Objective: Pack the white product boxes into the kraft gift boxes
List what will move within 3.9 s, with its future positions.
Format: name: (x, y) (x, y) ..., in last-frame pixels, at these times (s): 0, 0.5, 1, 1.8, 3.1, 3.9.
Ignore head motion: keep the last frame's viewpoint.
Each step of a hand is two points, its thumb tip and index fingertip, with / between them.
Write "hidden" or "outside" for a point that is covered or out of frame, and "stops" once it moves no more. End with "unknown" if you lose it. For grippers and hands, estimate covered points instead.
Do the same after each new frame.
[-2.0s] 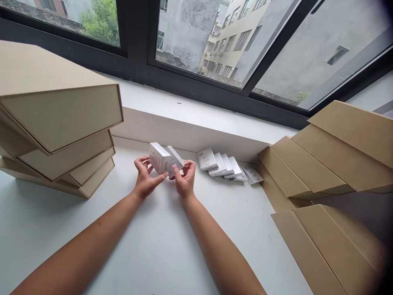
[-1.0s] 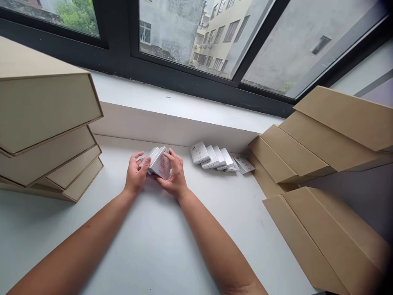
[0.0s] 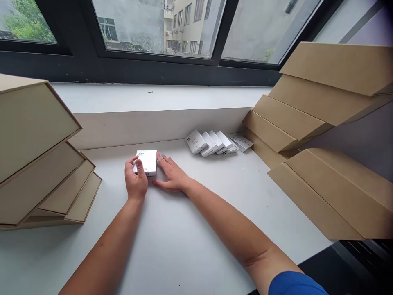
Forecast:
stack of white product boxes: (146, 161) (143, 161) (136, 159) (138, 159) hidden (146, 158)
stack of white product boxes: (196, 142) (196, 142) (196, 142) (196, 142) (191, 145) (182, 152)
left hand: (142, 160)/(138, 158) (155, 166)/(135, 160) (139, 160)/(122, 162) (143, 162)/(128, 162) unknown
right hand: (153, 183)/(157, 152) (154, 175)/(153, 155) (154, 178)/(153, 159) (154, 178)/(155, 158) (196, 148)/(195, 142) (178, 162)/(189, 143)

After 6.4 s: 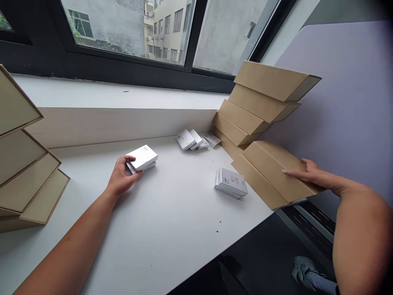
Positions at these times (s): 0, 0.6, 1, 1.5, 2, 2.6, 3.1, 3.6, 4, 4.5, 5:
stack of white product boxes: (142, 159) (120, 156) (116, 158) (116, 158) (116, 158) (117, 156) (118, 157) (145, 172) (177, 188) (174, 191) (174, 195)
stack of white product boxes: (231, 183) (231, 183) (231, 183) (231, 183) (231, 183) (226, 183) (229, 178) (179, 178) (193, 179) (190, 182) (190, 184)
kraft gift box: hidden (214, 176) (166, 186) (168, 186) (167, 184) (173, 189) stops
left hand: (142, 172)/(134, 160) (129, 168)/(109, 155) (128, 162)/(102, 150) (142, 171)/(147, 166) (118, 161)/(124, 158) (128, 163)/(115, 158) (126, 168)/(112, 161) unknown

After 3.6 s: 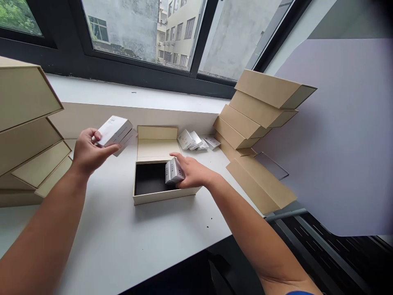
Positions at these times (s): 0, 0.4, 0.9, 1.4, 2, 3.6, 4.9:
stack of white product boxes: (144, 163) (170, 179) (168, 182) (168, 185) (163, 188) hidden hidden
stack of white product boxes: (174, 171) (187, 175) (185, 177) (185, 179) (188, 187) hidden hidden
kraft gift box: (165, 178) (165, 178) (165, 178) (165, 178) (165, 178) (165, 178) outside
right hand: (179, 185)/(169, 156) (190, 188)/(175, 161) (187, 190)/(178, 160) (193, 192)/(181, 161) (180, 144)/(181, 137) (203, 263)/(175, 204) outside

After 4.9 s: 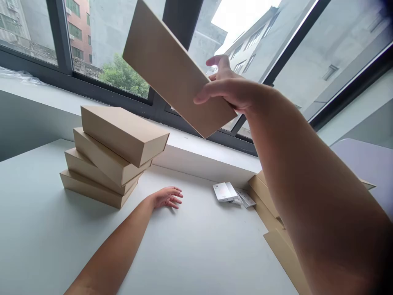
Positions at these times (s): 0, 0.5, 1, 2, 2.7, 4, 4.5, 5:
kraft gift box: (175, 72) (120, 104) (145, 104) stops
stack of white product boxes: (223, 192) (223, 192) (223, 192) (223, 192) (181, 189) (173, 182) stops
white product box: hidden hidden hidden (218, 194) (216, 204) (195, 196) stops
stack of white product boxes: (245, 198) (245, 198) (245, 198) (245, 198) (245, 198) (243, 193) (242, 195) (228, 217)
left hand: (182, 193)/(181, 193) (181, 191)/(181, 192) (182, 191)/(183, 191) (183, 185)/(184, 187) (194, 206)/(196, 192) (191, 207)/(185, 191) (190, 205)/(183, 190) (185, 191)/(178, 190)
right hand: (197, 93)/(206, 66) (114, 104)/(131, 115) (241, 148)/(247, 150) (206, 208)/(211, 196) (212, 217)/(213, 208) (243, 198)/(251, 193) (238, 199)/(249, 195) (230, 228)/(236, 213)

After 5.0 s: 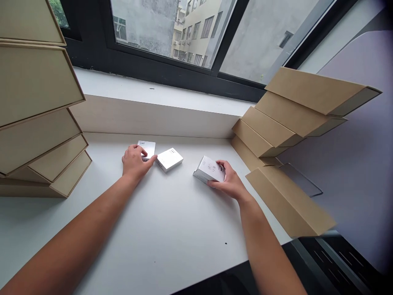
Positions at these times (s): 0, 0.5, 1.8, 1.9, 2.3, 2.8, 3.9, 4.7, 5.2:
stack of white product boxes: (146, 150) (149, 151) (170, 163) (170, 164) (169, 160) (171, 176) (147, 166) (128, 166) (117, 169)
stack of white product boxes: (209, 170) (217, 169) (206, 172) (206, 173) (193, 196) (239, 210) (202, 212) stops
kraft gift box: (290, 201) (290, 201) (290, 201) (290, 201) (290, 201) (290, 201) (282, 199) (183, 282) (164, 203)
left hand: (156, 156)/(147, 158) (150, 159)/(141, 148) (169, 174)/(162, 154) (170, 178)/(162, 153) (171, 173)/(162, 154) (168, 187)/(171, 161) (154, 172)/(142, 158) (139, 168)/(126, 150) (139, 141)/(133, 136)
right hand: (210, 181)/(216, 165) (213, 174)/(225, 158) (201, 175)/(208, 154) (203, 179)/(206, 155) (194, 208)/(189, 172) (238, 215)/(239, 190) (289, 198)/(307, 192) outside/(201, 241) (188, 223)/(178, 187)

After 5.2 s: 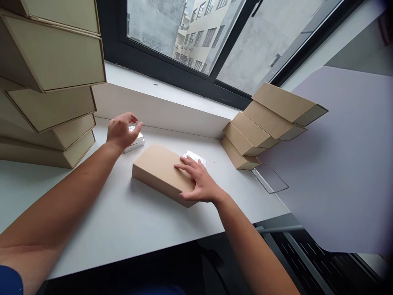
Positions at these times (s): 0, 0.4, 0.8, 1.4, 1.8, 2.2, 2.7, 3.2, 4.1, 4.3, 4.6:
stack of white product boxes: (134, 140) (134, 140) (134, 140) (134, 140) (135, 135) (136, 136) (134, 140) (159, 186) (158, 171) (156, 168) (139, 161)
stack of white product boxes: (195, 159) (195, 159) (195, 159) (209, 153) (205, 156) (209, 169) (206, 162) (229, 184) (206, 204) (197, 208) (199, 213)
kraft gift box: (165, 174) (188, 164) (185, 165) (166, 184) stops
left hand: (143, 126)/(138, 122) (176, 153)/(161, 147) (167, 145)/(159, 149) (154, 136)/(151, 124) (139, 145)/(136, 130) (139, 148)/(134, 128) (139, 151)/(135, 131) (152, 194)/(171, 175) (148, 185)/(165, 157) (165, 186)/(167, 154) (152, 183)/(167, 153)
right hand: (180, 196)/(175, 167) (194, 177)/(197, 156) (195, 164)/(195, 154) (202, 160)/(211, 151) (206, 159)/(207, 150) (206, 176)/(210, 170) (202, 169)/(208, 155) (230, 196)/(235, 185) (201, 218)/(183, 189) (200, 222)/(179, 199) (204, 228)/(183, 206)

